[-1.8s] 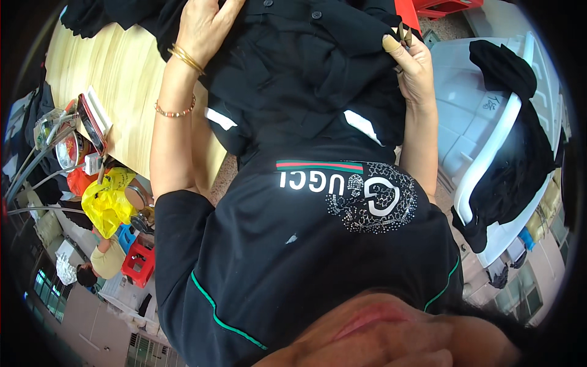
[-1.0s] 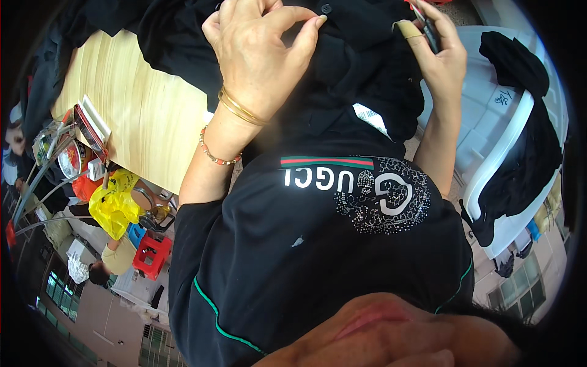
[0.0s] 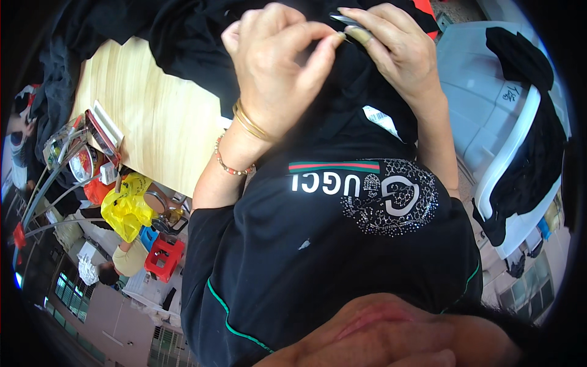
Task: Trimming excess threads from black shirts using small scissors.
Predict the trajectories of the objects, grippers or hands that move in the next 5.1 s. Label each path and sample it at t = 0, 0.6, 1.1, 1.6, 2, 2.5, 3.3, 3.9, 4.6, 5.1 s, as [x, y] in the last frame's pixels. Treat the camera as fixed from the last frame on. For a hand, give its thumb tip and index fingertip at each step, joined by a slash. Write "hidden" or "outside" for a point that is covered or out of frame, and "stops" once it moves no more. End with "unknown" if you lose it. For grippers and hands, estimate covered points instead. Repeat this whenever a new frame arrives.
small thread scissors: [353, 23] [344, 12] [335, 1] outside [313, 2] outside outside [338, 9] [381, 24] [399, 20]
black buttoned shirt: [344, 78] [324, 66] [326, 62] [319, 60] [326, 60] [310, 55] [290, 58] [288, 61] [307, 54] [310, 60]
left hand: [333, 42]/[327, 33] [305, 22]/[286, 14] [305, 14]/[292, 11] [297, 14]/[287, 13] [302, 15]/[292, 14] [253, 20]/[240, 5] [234, 2]/outside [234, 6]/[232, 2] [235, 7]/outside [236, 27]/[243, 21]
right hand: [353, 30]/[349, 5] [339, 21]/outside [335, 10]/outside [328, 8]/outside [309, 5]/outside [332, 5]/outside [270, 2]/outside [269, 4]/outside [356, 32]/[362, 6] [389, 23]/[385, 11]

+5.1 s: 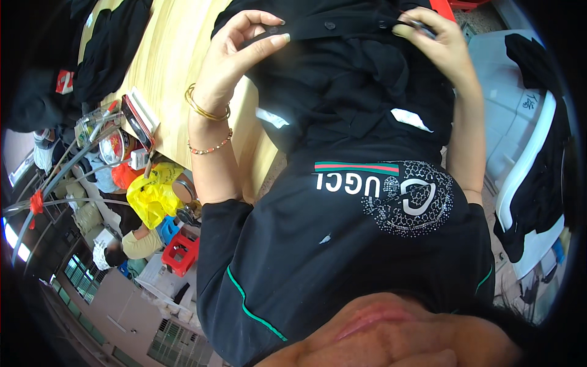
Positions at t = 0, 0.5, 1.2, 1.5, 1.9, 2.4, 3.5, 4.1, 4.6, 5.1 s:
small thread scissors: [418, 28] [384, 27] [296, 41] [294, 42] [294, 60] [334, 18] [312, 51] [361, 16] [381, 6] [431, 45]
black buttoned shirt: [339, 64] [330, 56] [313, 76] [306, 79] [311, 87] [318, 63] [317, 77] [336, 56] [351, 42] outside
left hand: [274, 31]/[279, 26] [258, 43]/[273, 33] [241, 53]/[258, 35] unknown
right hand: [409, 31]/[405, 19] outside [300, 48]/[282, 19] [298, 49]/[283, 22] [304, 63]/[287, 49] [329, 26]/outside [320, 61]/[308, 45] [355, 23]/outside [380, 16]/outside [491, 55]/[493, 41]

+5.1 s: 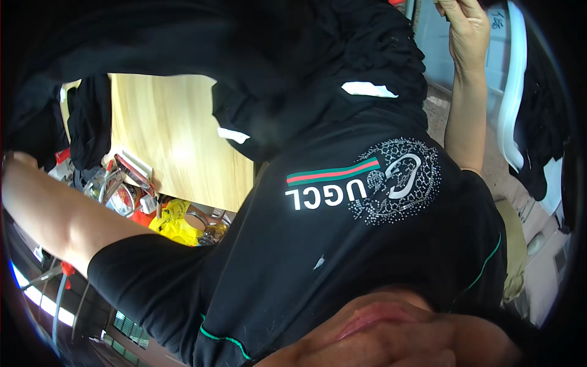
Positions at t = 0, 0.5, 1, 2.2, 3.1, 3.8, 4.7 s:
small thread scissors: [354, 3] [403, 19] [430, 32] [344, 61] [342, 62] [336, 64] [341, 70]
black buttoned shirt: [174, 37] [174, 22] stops
black buttoned shirt: [371, 50] [371, 50] [384, 55] [312, 96] stops
right hand: outside [427, 17]/[422, 8] [428, 38]/[424, 27] [344, 73]/[325, 42] [347, 71]/[322, 47] [345, 75]/[321, 53] [354, 74]/[335, 52]

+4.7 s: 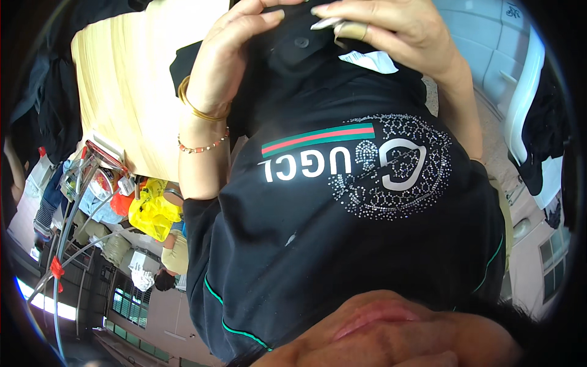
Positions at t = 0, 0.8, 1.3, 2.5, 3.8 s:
small thread scissors: [334, 23] [369, 23] [365, 19] hidden [431, 12]
black buttoned shirt: [298, 55] [319, 48] [312, 50] [334, 31] [366, 24]
left hand: [266, 18]/outside [318, 19]/[328, 2] [318, 20]/[327, 2] [285, 14]/outside outside
right hand: [350, 29]/[328, 2] [367, 32]/[355, 2] [367, 29]/[354, 1] [403, 5]/outside [408, 13]/outside

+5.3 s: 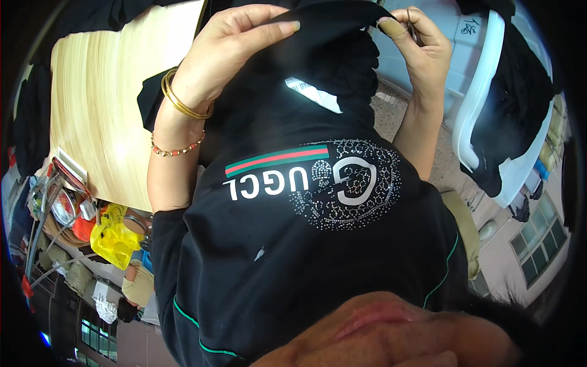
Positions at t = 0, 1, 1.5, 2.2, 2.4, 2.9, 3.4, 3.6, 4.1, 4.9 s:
small thread scissors: [411, 29] [337, 23] [400, 7] [317, 28] [310, 23] [426, 29] [417, 38] [398, 35] [356, 44] [384, 44]
black buttoned shirt: [326, 41] [311, 52] [312, 43] [286, 61] [279, 53] outside hidden outside stops
black buttoned shirt: hidden hidden hidden hidden hidden hidden [290, 49] [290, 49] [300, 63] [299, 57]
left hand: [276, 32]/[289, 20] [283, 35]/[296, 22] [266, 38]/[279, 26] [283, 42]/[299, 27] [277, 37]/[293, 24] unknown
right hand: [396, 32]/[402, 23] [332, 33]/[326, 4] outside [315, 36]/[307, 7] [309, 31]/[300, 8] [399, 18]/outside [395, 26]/[400, 6] [370, 24]/[372, 2] [329, 54]/[330, 49] [367, 42]/[359, 36]

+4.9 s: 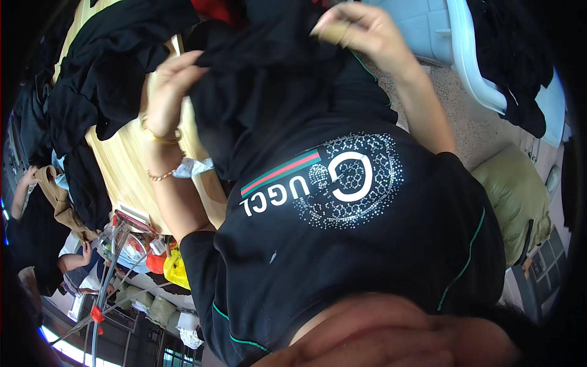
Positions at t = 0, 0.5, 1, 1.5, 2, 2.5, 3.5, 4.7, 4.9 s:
small thread scissors: [343, 22] [343, 2] [341, 11] [309, 35] [297, 39] [293, 40] [333, 27] [298, 34] [296, 34]
black buttoned shirt: [261, 78] [232, 57] [222, 59] [236, 76] [243, 82] [248, 83] [256, 61] stops
left hand: [202, 69]/[215, 57] [307, 41]/[290, 38] [276, 34]/[281, 33] [256, 54]/[260, 41] [264, 57]/[263, 44] [261, 58]/[260, 44] [248, 36]/[258, 33] [237, 41]/[242, 33] [239, 41]/[241, 32]
right hand: [325, 29]/[319, 27] [330, 13]/[325, 10] [326, 19]/[320, 4] [303, 50]/[288, 22] [296, 50]/[275, 30] [294, 49]/[277, 34] [317, 37]/[303, 9] [299, 41]/[281, 16] [291, 41]/[277, 18]

